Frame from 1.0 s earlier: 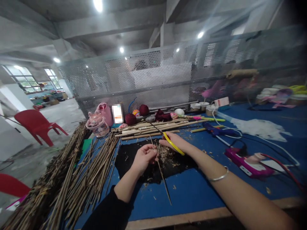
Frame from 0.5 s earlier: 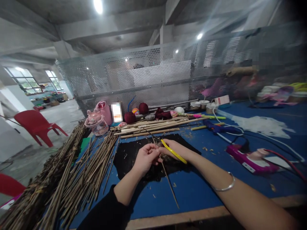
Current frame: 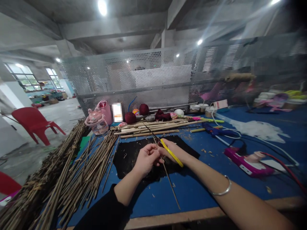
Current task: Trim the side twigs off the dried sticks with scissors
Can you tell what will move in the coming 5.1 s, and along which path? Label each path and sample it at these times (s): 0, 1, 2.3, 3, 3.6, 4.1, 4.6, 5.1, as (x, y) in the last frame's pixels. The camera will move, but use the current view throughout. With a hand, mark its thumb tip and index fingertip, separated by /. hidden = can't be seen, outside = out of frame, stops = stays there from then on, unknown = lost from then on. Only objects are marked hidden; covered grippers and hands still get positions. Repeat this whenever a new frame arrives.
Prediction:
thin dried stick: (166, 171) (165, 172) (163, 170) (163, 170) (161, 170) stops
left hand: (162, 150)/(159, 150) (160, 149)/(158, 150) (159, 148)/(158, 148) (157, 147)/(156, 148) (157, 147)/(156, 149) (154, 145)/(154, 147) stops
right hand: (156, 150)/(160, 149) (158, 147)/(159, 155) (161, 150)/(159, 157) (159, 150)/(158, 156) (158, 151)/(156, 156) (155, 152)/(154, 154) (156, 153)/(155, 156) (153, 153)/(157, 154)

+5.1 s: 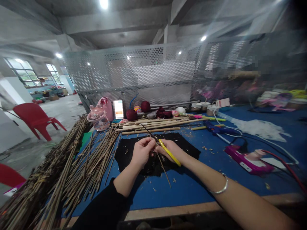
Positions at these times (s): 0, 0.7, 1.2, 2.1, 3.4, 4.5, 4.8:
right hand: (154, 149)/(158, 150) (155, 151)/(161, 149) (158, 153)/(160, 146) (155, 151)/(161, 145) (155, 148)/(162, 146) (155, 149)/(161, 145) (155, 151)/(159, 143)

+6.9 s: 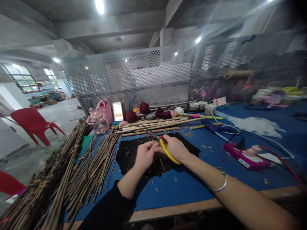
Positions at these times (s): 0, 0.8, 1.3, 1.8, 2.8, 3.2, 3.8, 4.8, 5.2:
thin dried stick: (161, 160) (160, 161) (160, 161) (160, 161) (159, 161) (157, 158) (156, 155) (155, 155) (157, 157)

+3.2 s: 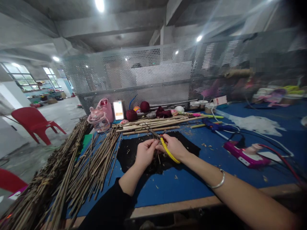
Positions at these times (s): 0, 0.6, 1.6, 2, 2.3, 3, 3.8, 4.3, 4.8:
thin dried stick: (158, 157) (157, 153) (156, 154) (158, 155) (158, 155) (158, 155) (157, 149) (155, 145) (155, 145)

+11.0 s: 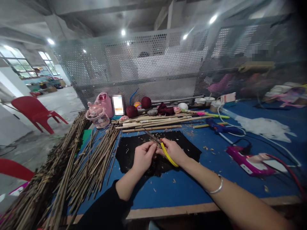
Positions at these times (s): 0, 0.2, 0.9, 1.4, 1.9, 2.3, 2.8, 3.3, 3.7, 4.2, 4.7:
yellow-handled scissors: (162, 144) (161, 144) (161, 144) (160, 144) (160, 145) (161, 144) (180, 129) (176, 131) stops
left hand: (156, 145)/(159, 146) (155, 145)/(156, 145) (155, 145)/(155, 146) (154, 144)/(156, 145) (153, 144)/(155, 146) (153, 143)/(154, 149) (130, 147)/(130, 146) (142, 139)/(140, 141) (150, 133)/(150, 133) (148, 131)/(150, 133) (148, 131)/(147, 133)
right hand: (156, 150)/(162, 148) (156, 152)/(160, 145) (155, 151)/(162, 148) (155, 154)/(160, 145) (155, 153)/(161, 147) (156, 151)/(162, 147) (173, 129)/(174, 132) (170, 131)/(174, 135) (171, 131)/(175, 135) stops

